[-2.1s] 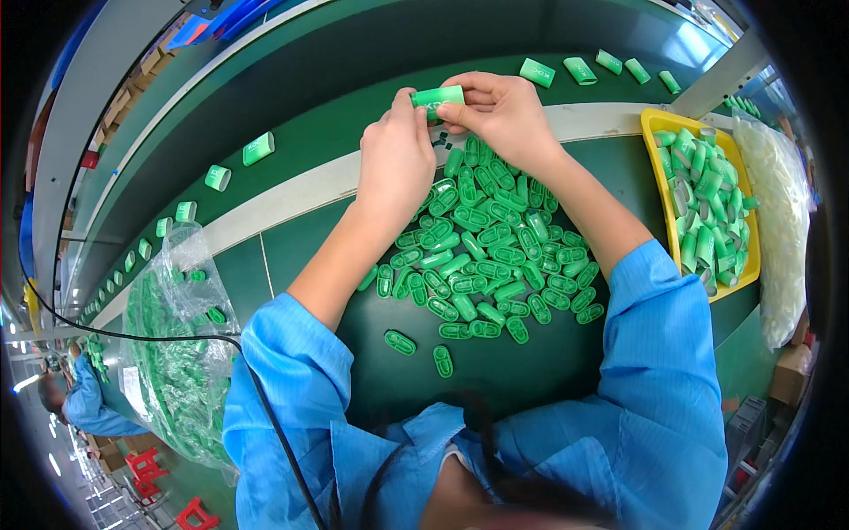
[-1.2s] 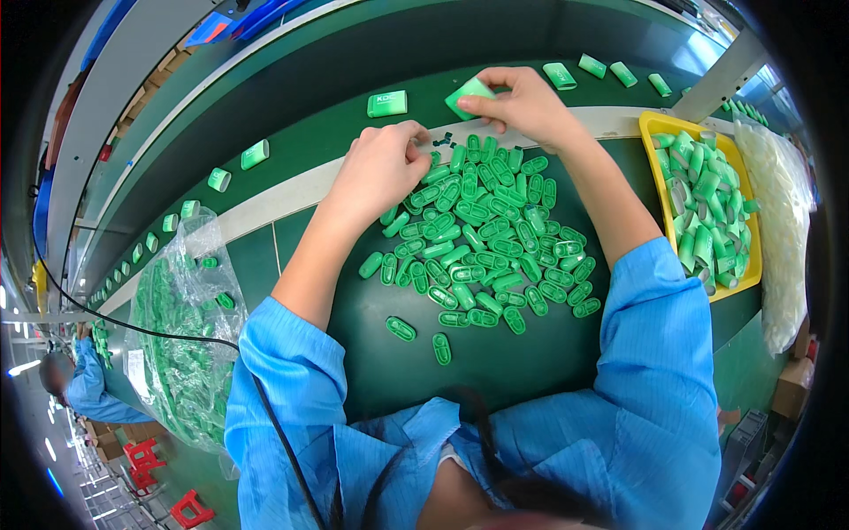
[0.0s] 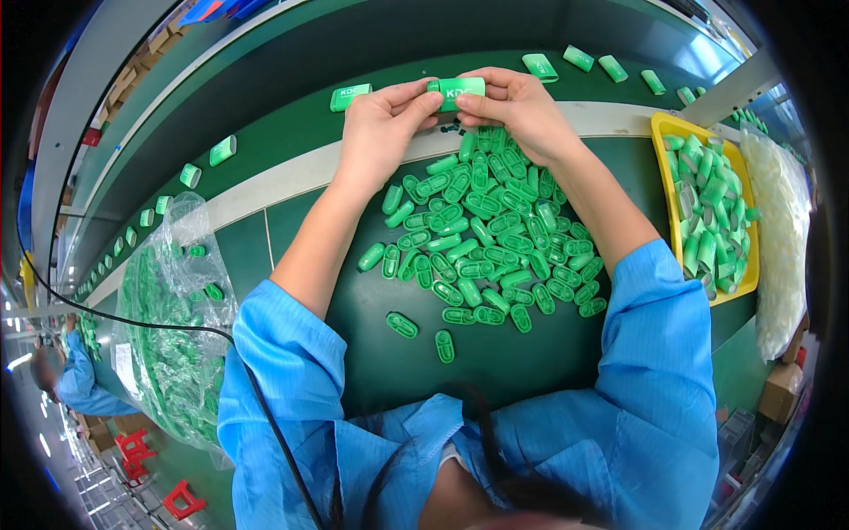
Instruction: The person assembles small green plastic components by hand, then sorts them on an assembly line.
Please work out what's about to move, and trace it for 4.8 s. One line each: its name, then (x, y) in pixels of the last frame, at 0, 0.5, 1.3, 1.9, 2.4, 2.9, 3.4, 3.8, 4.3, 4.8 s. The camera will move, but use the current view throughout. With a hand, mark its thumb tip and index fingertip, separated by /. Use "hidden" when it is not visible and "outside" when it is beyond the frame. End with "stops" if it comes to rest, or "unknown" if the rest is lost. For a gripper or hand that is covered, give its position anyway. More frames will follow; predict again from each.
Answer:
green printed plastic shell: (462, 93) (446, 96) (266, 147) stops
green printed plastic shell: (540, 68) (540, 68) (514, 81) (470, 101) (467, 100) (456, 94) (414, 85) (385, 93) stops
green printed plastic shell: (577, 58) (577, 58) (577, 58) (577, 58) (577, 58) (577, 58) (473, 58) (463, 101) (461, 106) (451, 108)
left hand: (438, 96)/(435, 84) (434, 117)/(423, 92) (468, 145)/(489, 129) (444, 106)/(441, 83) (449, 112)/(441, 83) (440, 103)/(430, 90) (430, 112)/(425, 87) (430, 116)/(430, 97) (443, 114)/(436, 86) (438, 117)/(429, 94)
right hand: (463, 99)/(453, 86) (452, 105)/(449, 84) (509, 74)/(519, 61) (474, 104)/(469, 87) (473, 109)/(466, 86) (462, 102)/(460, 82) (481, 69)/(473, 41) (462, 104)/(456, 93) (468, 109)/(461, 93) (463, 117)/(461, 93)

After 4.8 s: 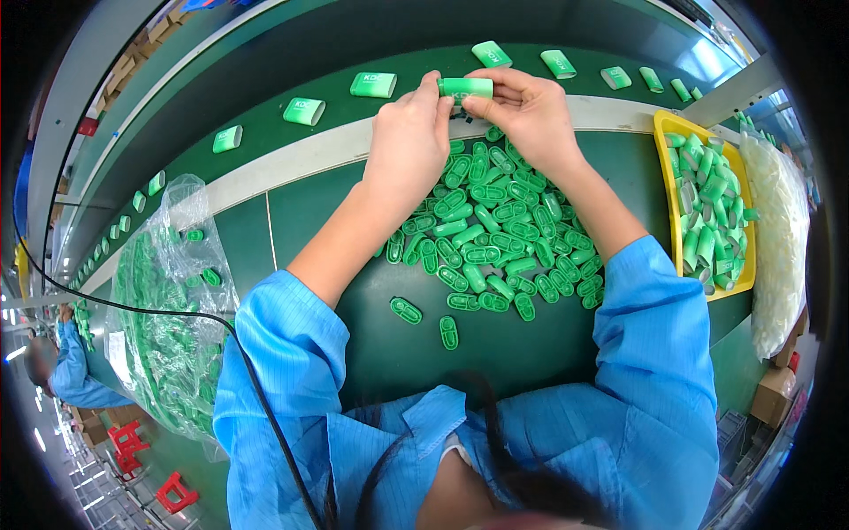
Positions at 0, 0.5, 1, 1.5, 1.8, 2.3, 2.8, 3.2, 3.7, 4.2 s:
green printed plastic shell: (466, 89) (446, 70) (309, 105) stops
green printed plastic shell: (491, 54) (491, 54) (488, 53) (479, 82) (468, 92) (473, 92) (476, 95) (443, 82) (282, 121) (282, 121)
green printed plastic shell: (558, 64) (558, 64) (558, 64) (558, 64) (558, 64) (558, 64) (558, 64) (558, 64) (460, 56) (469, 89)
green oval plastic cap: (442, 86) (425, 72) hidden hidden hidden hidden hidden hidden hidden hidden
green oval plastic cap: hidden hidden hidden (429, 87) (433, 93) (441, 84) (449, 88) (424, 77) hidden hidden
left hand: (446, 101)/(438, 79) (429, 81)/(421, 65) (486, 132)/(516, 129) (429, 95)/(433, 81) (432, 95)/(434, 81) (434, 89)/(435, 80) (449, 101)/(448, 77) (427, 88)/(423, 87) (465, 112)/(472, 95) (445, 108)/(446, 85)
right hand: (471, 103)/(469, 80) (454, 82)/(451, 62) (477, 43)/(482, 25) (479, 84)/(475, 74) (467, 104)/(472, 84) (472, 97)/(469, 82) (476, 103)/(478, 84) (454, 84)/(453, 74) (457, 68)/(470, 43) (468, 96)/(466, 77)

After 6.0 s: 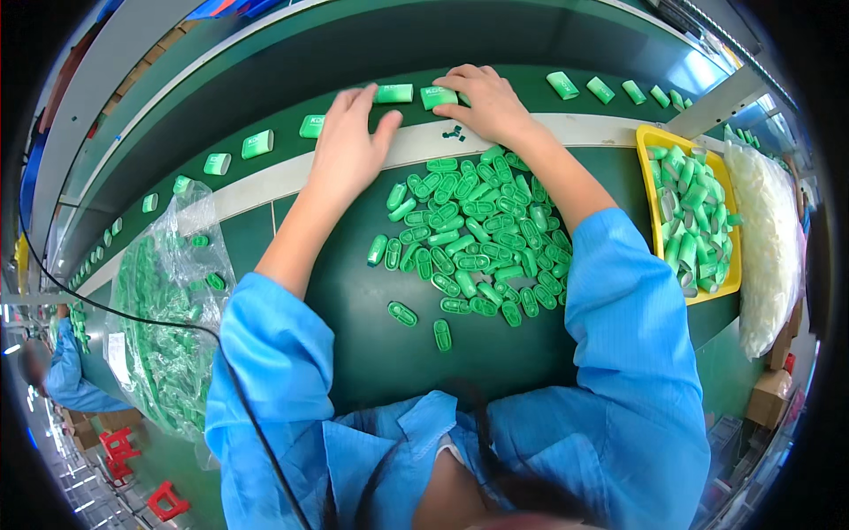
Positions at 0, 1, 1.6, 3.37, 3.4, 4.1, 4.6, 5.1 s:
green printed plastic shell: (439, 97) (724, 178) hidden hidden hidden hidden hidden hidden
green printed plastic shell: (562, 85) (562, 85) (525, 78) (439, 92) stops
green printed plastic shell: (600, 89) (600, 89) hidden (529, 86) (529, 85) (484, 108) (484, 109) (472, 93)
green oval plastic cap: hidden hidden hidden (454, 151) (452, 152) (465, 103) (466, 103) (455, 87)
left hand: (395, 115)/(377, 93) (455, 112)/(447, 105) (465, 121)/(459, 97) (462, 155)/(462, 129) (463, 160)/(464, 135) (459, 108)/(459, 96) (464, 113)/(465, 100) (453, 101)/(454, 84)
right hand: (440, 115)/(440, 82) (715, 169)/(725, 163) (514, 82)/(522, 59) (519, 96)/(528, 67) (519, 95)/(528, 67) (485, 116)/(482, 101) (486, 120)/(484, 100) (480, 98)/(480, 81)

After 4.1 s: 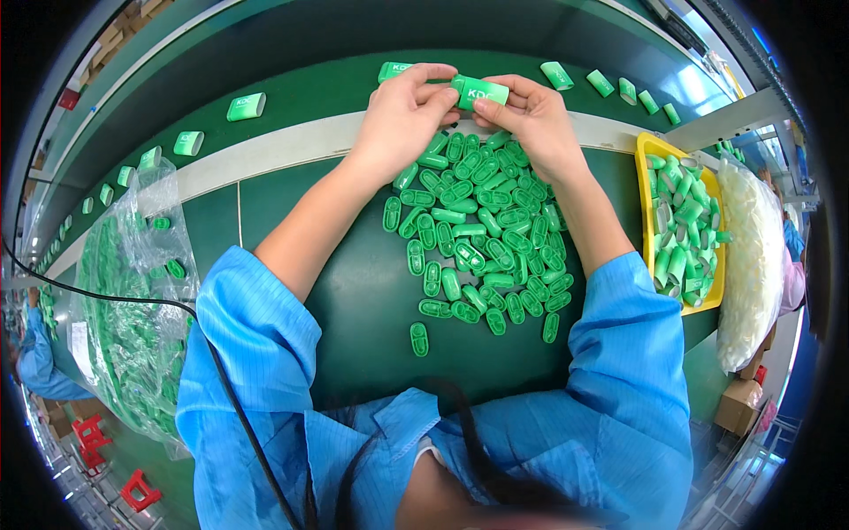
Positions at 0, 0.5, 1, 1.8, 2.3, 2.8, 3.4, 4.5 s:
green printed plastic shell: (483, 94) (484, 94) (471, 76) (393, 68) stops
green printed plastic shell: (557, 76) (557, 76) (557, 76) (494, 86) (477, 95) (480, 88) (426, 73) (426, 73)
green printed plastic shell: (600, 82) (600, 82) (600, 82) (600, 82) (600, 82) (600, 82) (521, 70) (474, 104)
green oval plastic cap: (458, 86) (459, 87) (449, 69) hidden hidden hidden hidden hidden
green oval plastic cap: hidden hidden hidden hidden hidden hidden (452, 138) (450, 97)
left hand: (451, 92)/(452, 79) (457, 97)/(459, 83) (445, 83)/(448, 65) (446, 97)/(444, 85) (449, 95)/(448, 81) (456, 95)/(457, 71) (454, 144)/(451, 118) (449, 107)/(443, 87)
right hand: (479, 103)/(477, 86) (480, 107)/(479, 86) (476, 83)/(477, 65) (495, 94)/(490, 86) (480, 109)/(477, 87) (481, 102)/(481, 79) (516, 77)/(525, 47) (473, 112)/(469, 93)

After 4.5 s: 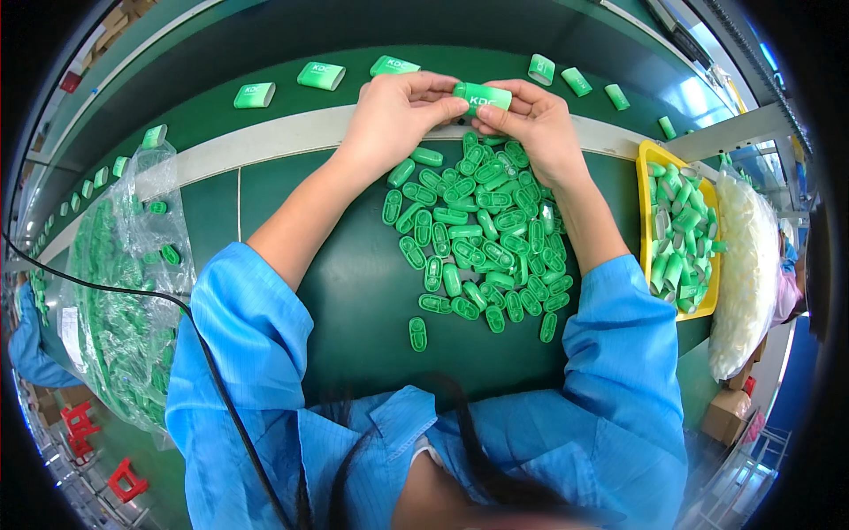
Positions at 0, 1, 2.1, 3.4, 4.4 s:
green printed plastic shell: (486, 99) (242, 106) stops
green printed plastic shell: (541, 69) (519, 58) (478, 91) (346, 77) (346, 77)
green printed plastic shell: (576, 82) (576, 82) (576, 82) (505, 64) (484, 93)
green oval plastic cap: (427, 156) (430, 156) (457, 86) hidden hidden
green oval plastic cap: hidden hidden hidden (427, 166) (461, 83)
left hand: (459, 101)/(454, 81) (420, 143)/(435, 124) (458, 104)/(455, 77) (408, 165)/(411, 159) (458, 97)/(454, 73)
right hand: (483, 108)/(479, 89) (508, 59)/(523, 46) (482, 102)/(481, 83) (498, 77)/(507, 51) (490, 105)/(487, 83)

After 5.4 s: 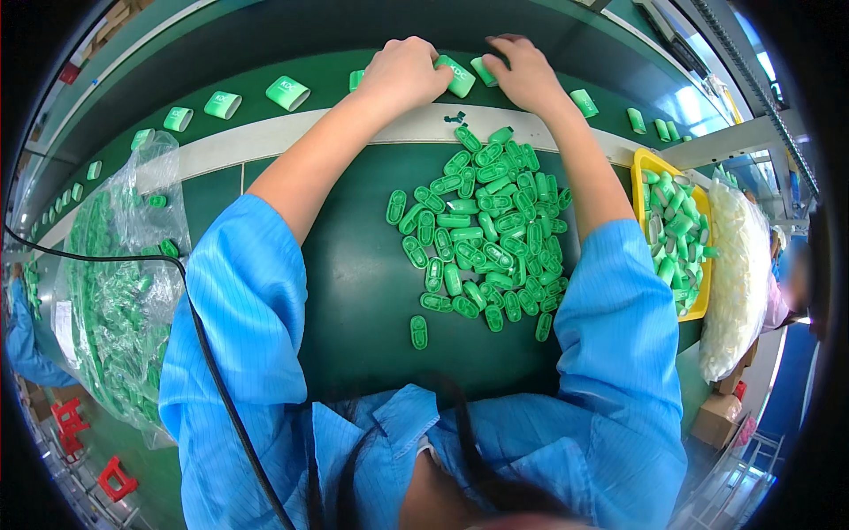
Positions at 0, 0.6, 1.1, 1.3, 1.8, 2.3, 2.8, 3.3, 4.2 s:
green printed plastic shell: (455, 76) (426, 70) stops
green printed plastic shell: (486, 70) (511, 93) (506, 98) (497, 102) (502, 106) (495, 108) (454, 78) (425, 76) (425, 76)
green printed plastic shell: (584, 102) (584, 102) (584, 102) (584, 102) (584, 102) (584, 102) (516, 87) (518, 87) (515, 107)
left hand: (447, 68)/(434, 60) (464, 121)/(467, 98) (471, 101)/(475, 89) (472, 104)/(472, 90) (478, 116)/(480, 92) (473, 118)/(477, 94) (449, 76)/(436, 66) (479, 134)/(477, 121) (484, 111)/(479, 91)
right hand: (484, 54)/(490, 40) (517, 97)/(514, 80) (511, 104)/(507, 88) (499, 112)/(497, 93) (502, 117)/(501, 93) (495, 120)/(493, 98) (517, 66)/(525, 56) (508, 87)/(517, 69) (508, 115)/(511, 96)

